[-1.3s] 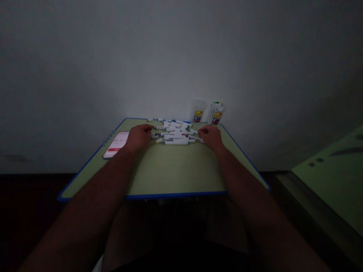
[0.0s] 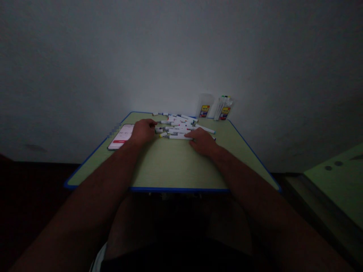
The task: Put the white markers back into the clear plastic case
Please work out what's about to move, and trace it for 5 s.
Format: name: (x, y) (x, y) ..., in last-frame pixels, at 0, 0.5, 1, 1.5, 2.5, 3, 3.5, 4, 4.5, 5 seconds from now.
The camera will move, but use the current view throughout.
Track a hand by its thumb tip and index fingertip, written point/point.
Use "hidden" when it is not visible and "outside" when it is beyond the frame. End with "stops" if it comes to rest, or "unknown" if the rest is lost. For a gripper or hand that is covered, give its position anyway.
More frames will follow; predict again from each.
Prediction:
white marker with green end: (179, 137) (182, 139) (182, 140) (183, 141) (190, 134) (190, 132) (193, 131) (198, 134) stops
white cap with green end: (159, 131) (159, 131) (159, 131) (159, 131) (163, 125) (164, 125) (165, 125) stops
left hand: (154, 127)/(157, 125) (154, 130)/(158, 126) (155, 132)/(159, 128) (156, 134)/(158, 130) (162, 128)/(162, 125) (164, 127)/(164, 124) (165, 128)/(165, 125) stops
right hand: (191, 142)/(184, 136) (189, 142)/(184, 137) (188, 143)/(184, 138) (189, 143)/(184, 138) (193, 137)/(190, 132) (194, 136)/(191, 132) (194, 135)/(191, 131) (195, 135)/(195, 133) stops

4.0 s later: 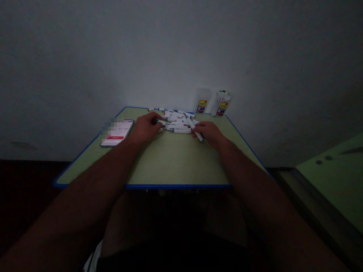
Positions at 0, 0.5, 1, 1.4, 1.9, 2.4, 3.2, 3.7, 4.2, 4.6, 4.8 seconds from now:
white marker with green end: (195, 130) (196, 130) (196, 130) (196, 130) (195, 131) (193, 130) (187, 130) (186, 132) stops
white cap with green end: (162, 122) (162, 122) (162, 123) (162, 123) (162, 123) (162, 124) (165, 126) (167, 128) (170, 129) stops
left hand: (160, 124)/(162, 120) (161, 125)/(163, 121) (161, 125)/(163, 122) (162, 126)/(163, 122) (161, 127)/(163, 122) (163, 129)/(163, 123) (166, 131)/(166, 125) (168, 132)/(168, 127) stops
right hand: (192, 131)/(192, 129) (191, 131)/(192, 127) (191, 129)/(194, 128) (190, 128)/(194, 127) (190, 129)/(193, 128) (190, 131)/(192, 133) (189, 133)/(190, 133) (188, 134)/(189, 134) stops

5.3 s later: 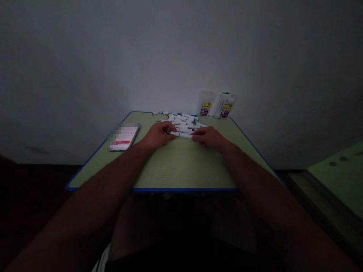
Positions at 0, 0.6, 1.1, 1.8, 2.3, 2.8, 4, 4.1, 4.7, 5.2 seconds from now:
white marker with green end: (189, 136) (189, 135) (189, 135) (190, 131) (188, 131) (189, 131) (187, 129) (187, 130) (187, 129) (192, 125)
right hand: (191, 139)/(190, 137) (192, 139)/(190, 134) (191, 139)/(190, 135) (195, 135)/(197, 129) (194, 132)/(197, 130) (194, 131)/(197, 131) (193, 135)/(193, 127) (193, 135)/(193, 127) (193, 134)/(193, 126) (200, 122)/(201, 119)

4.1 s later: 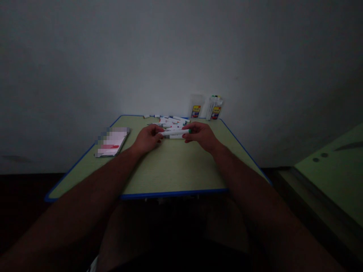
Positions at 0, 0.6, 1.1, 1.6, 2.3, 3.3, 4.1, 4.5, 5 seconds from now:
white marker with green end: (178, 132) (178, 132) (182, 127) (186, 126) (199, 123) (234, 84) (222, 99) (219, 104) (218, 106)
right hand: (183, 138)/(183, 130) (184, 136)/(183, 129) (190, 125)/(192, 121) (195, 121)/(196, 120) (210, 112)/(212, 113) (250, 71)/(252, 68) (227, 89)/(227, 87) (222, 97)/(222, 95) (222, 99)/(220, 97)

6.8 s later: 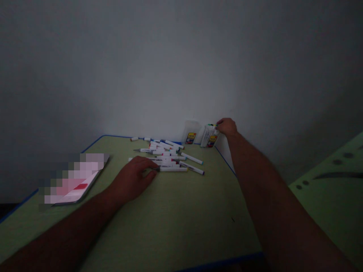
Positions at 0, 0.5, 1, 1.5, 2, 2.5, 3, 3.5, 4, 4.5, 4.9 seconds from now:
left hand: (155, 171)/(158, 169) (155, 171)/(158, 168) (154, 171)/(158, 168) (148, 166)/(152, 162) (131, 155)/(135, 151) (137, 159)/(141, 156) (138, 160)/(141, 157) stops

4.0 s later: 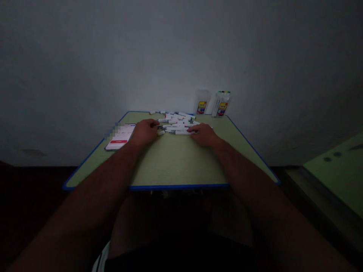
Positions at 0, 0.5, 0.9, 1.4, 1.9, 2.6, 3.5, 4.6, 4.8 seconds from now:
white marker with yellow end: (184, 133) (185, 134) (185, 135) (186, 136) (192, 133) stops
left hand: (157, 127)/(159, 125) (158, 127)/(160, 126) (158, 128)/(160, 127) (158, 130)/(161, 128) (160, 132)/(161, 130) (163, 134)/(162, 134) (163, 128)/(165, 125) stops

